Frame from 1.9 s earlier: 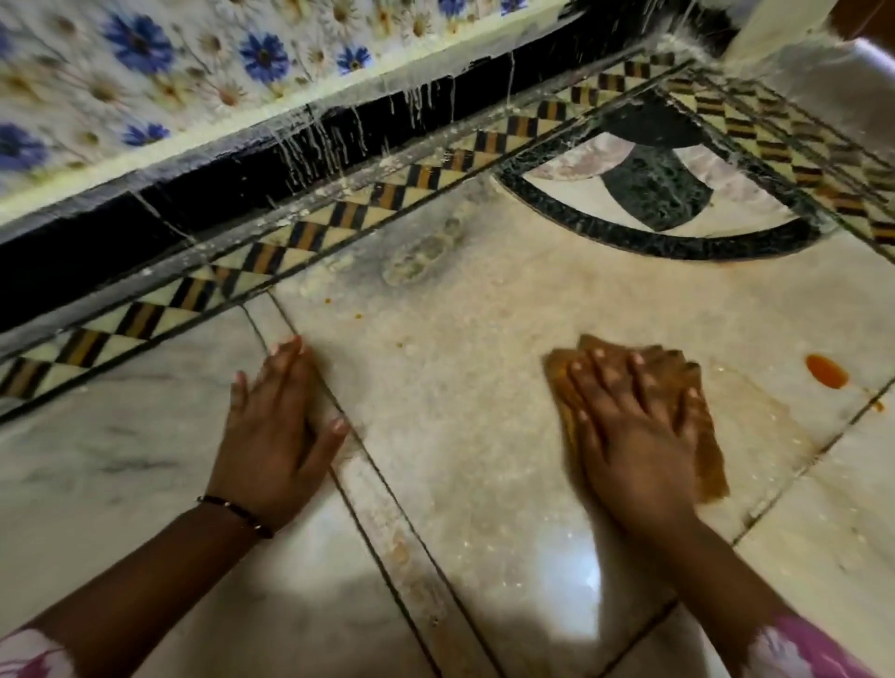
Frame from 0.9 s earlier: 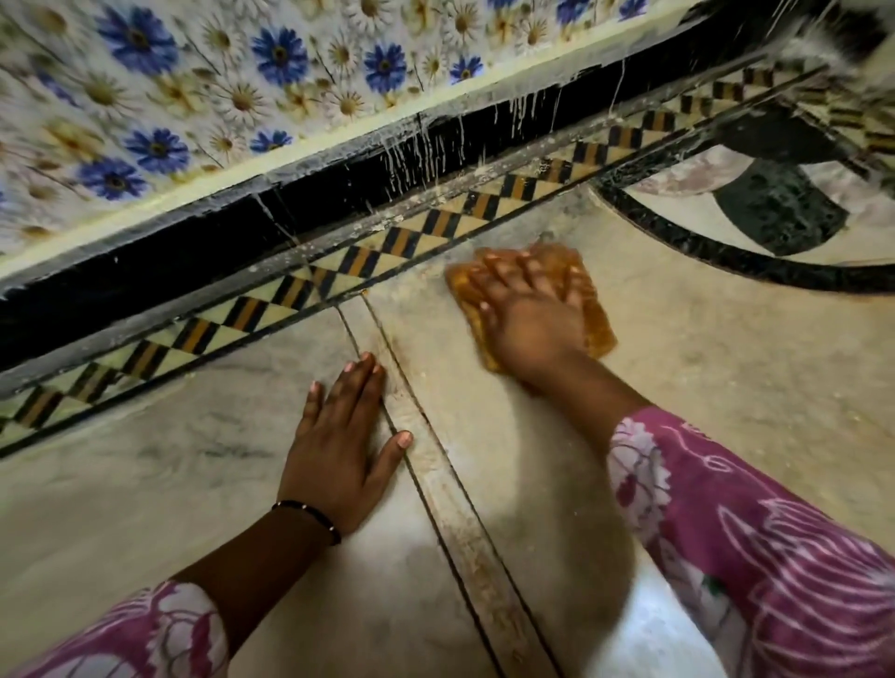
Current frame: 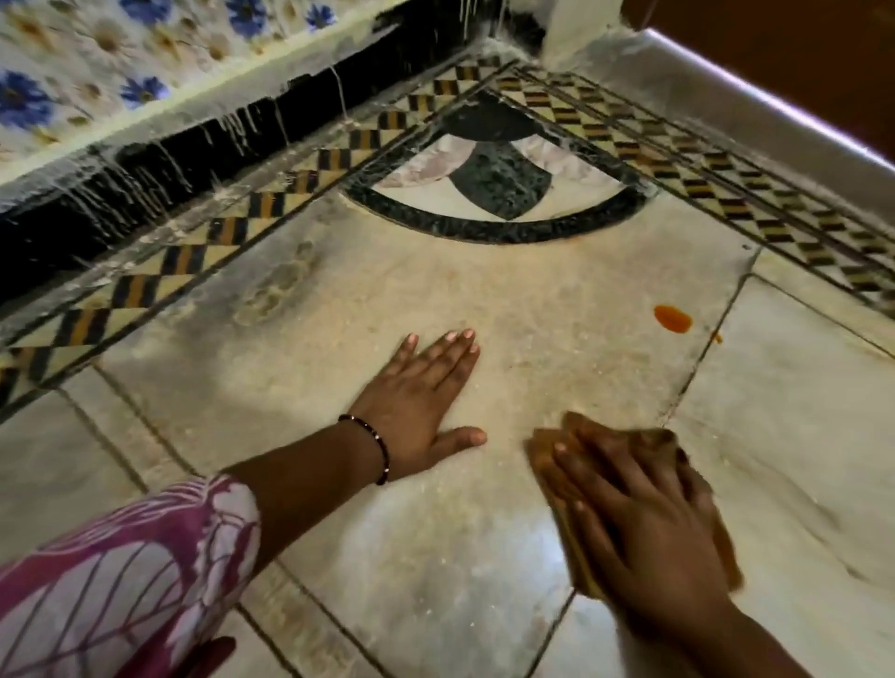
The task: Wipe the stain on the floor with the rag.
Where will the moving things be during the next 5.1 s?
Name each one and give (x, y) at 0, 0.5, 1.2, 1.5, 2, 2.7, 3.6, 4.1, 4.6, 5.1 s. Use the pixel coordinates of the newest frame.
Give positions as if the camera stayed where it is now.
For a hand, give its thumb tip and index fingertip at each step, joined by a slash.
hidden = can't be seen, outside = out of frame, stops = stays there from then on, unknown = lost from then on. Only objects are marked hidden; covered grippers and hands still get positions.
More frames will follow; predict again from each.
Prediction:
orange-brown patterned rag: (632, 506) (629, 423) (638, 372) (736, 390) (670, 476) (722, 493) (635, 502) (680, 482) (665, 447) (528, 476)
left hand: (488, 426)/(478, 336) (486, 427)/(475, 342) (484, 429)/(469, 349) (485, 428)/(470, 348) (486, 429)/(471, 347) (485, 430)/(472, 346) (487, 433)/(472, 351) (485, 434)/(468, 353) (483, 433)/(471, 348) (423, 394)/(419, 334)
right hand: (575, 503)/(560, 448) (578, 398)/(572, 356) (595, 341)/(588, 302) (716, 349)/(708, 316) (625, 459)/(603, 407) (672, 458)/(675, 407) (582, 479)/(587, 424) (632, 440)/(646, 390) (696, 424)/(712, 395) (452, 468)/(470, 386)

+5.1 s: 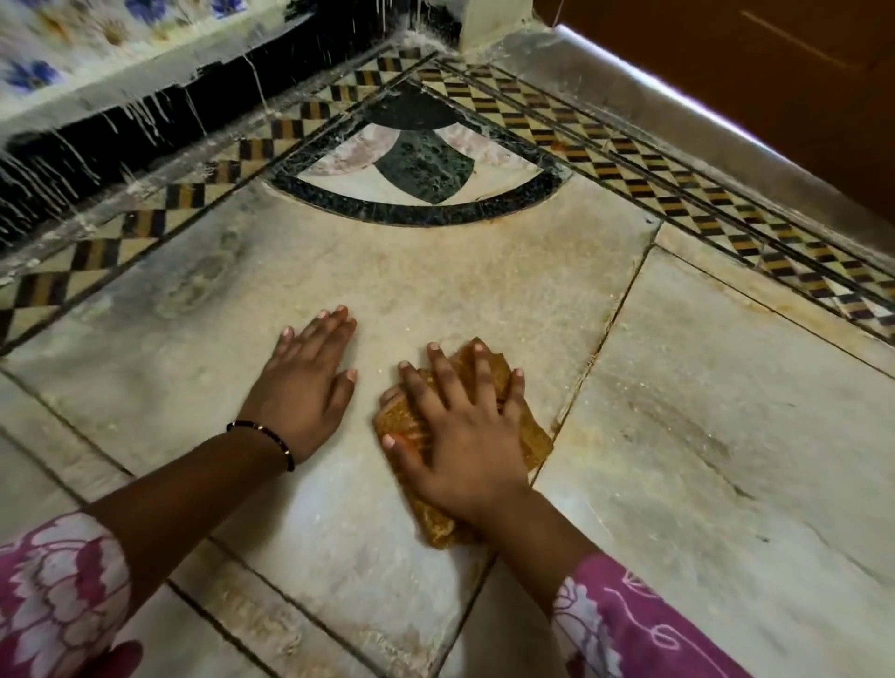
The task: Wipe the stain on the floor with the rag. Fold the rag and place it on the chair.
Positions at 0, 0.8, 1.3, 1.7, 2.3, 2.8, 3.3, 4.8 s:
orange-brown patterned rag: (459, 436) (456, 294) (609, 257) (714, 304) (710, 388) outside hidden hidden
left hand: (355, 369)/(352, 314) (402, 290)/(379, 239) (510, 343)/(473, 279) (508, 357)/(473, 290) (508, 356)/(471, 290) (812, 335)/(745, 210) unknown
right hand: (386, 435)/(401, 359) (408, 267)/(415, 220) (582, 206)/(615, 188) (700, 257)/(736, 243) (696, 347)/(751, 351) outside unknown

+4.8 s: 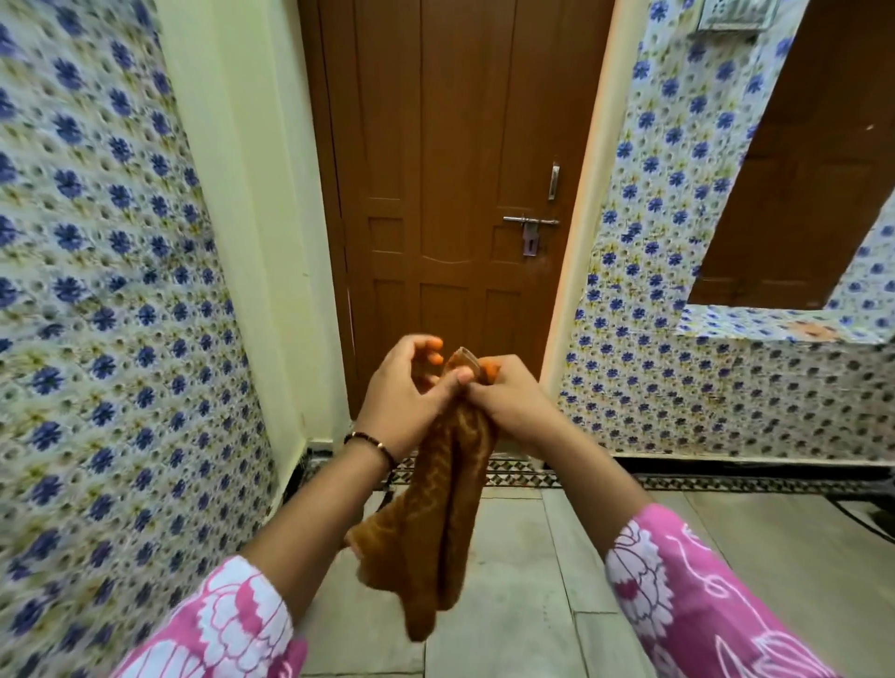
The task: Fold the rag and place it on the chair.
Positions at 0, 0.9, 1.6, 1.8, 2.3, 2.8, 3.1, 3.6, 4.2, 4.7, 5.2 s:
orange-brown patterned rag: (436, 500) (507, 442) (499, 408) (497, 421) (522, 448) (524, 461) (517, 444) (512, 432) (580, 521) outside hidden
left hand: (466, 370)/(444, 345) (427, 362)/(434, 373) (464, 338)/(489, 336) (473, 329)/(494, 326) (484, 404)/(500, 412) (493, 413)/(498, 410) (475, 418)/(485, 405) (467, 384)/(483, 392) (538, 446)/(550, 489) outside outside
right hand: (448, 378)/(454, 394) (593, 354)/(577, 360) (531, 393)/(547, 361) (507, 431)/(506, 414) (536, 393)/(518, 392) (539, 423)/(519, 404) (560, 429)/(550, 413) (573, 396)/(561, 391) (621, 553)/(646, 509) outside unknown

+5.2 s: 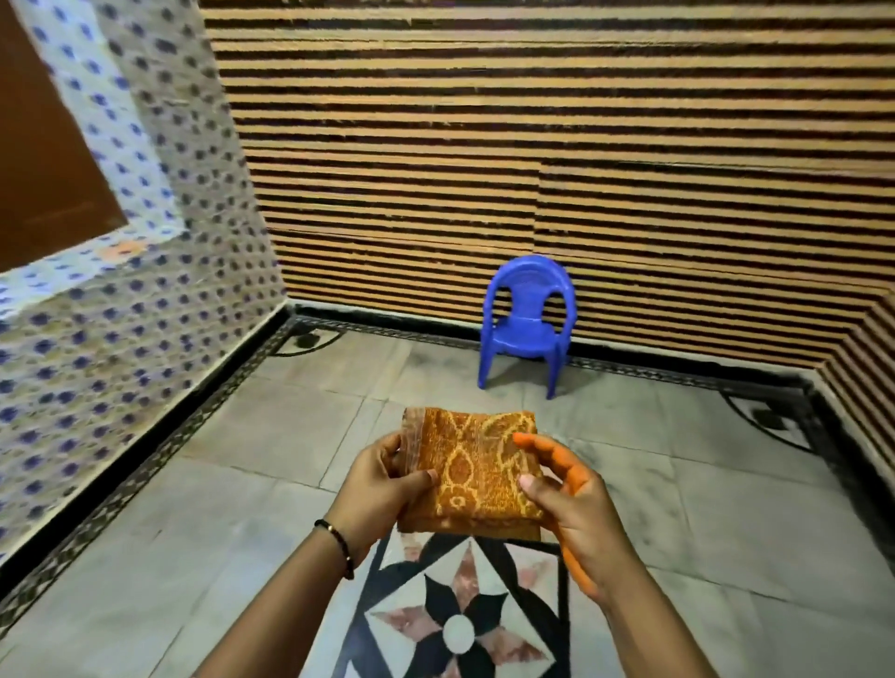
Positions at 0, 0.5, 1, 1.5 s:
orange-brown patterned rag: (470, 470) (526, 311) (558, 255) (563, 234)
left hand: (433, 474)/(433, 443) (499, 317)/(504, 297) (541, 256)/(541, 242) (549, 234)/(547, 226)
right hand: (514, 480)/(509, 443) (551, 318)/(553, 283) (579, 261)/(579, 237) (579, 235)/(580, 218)

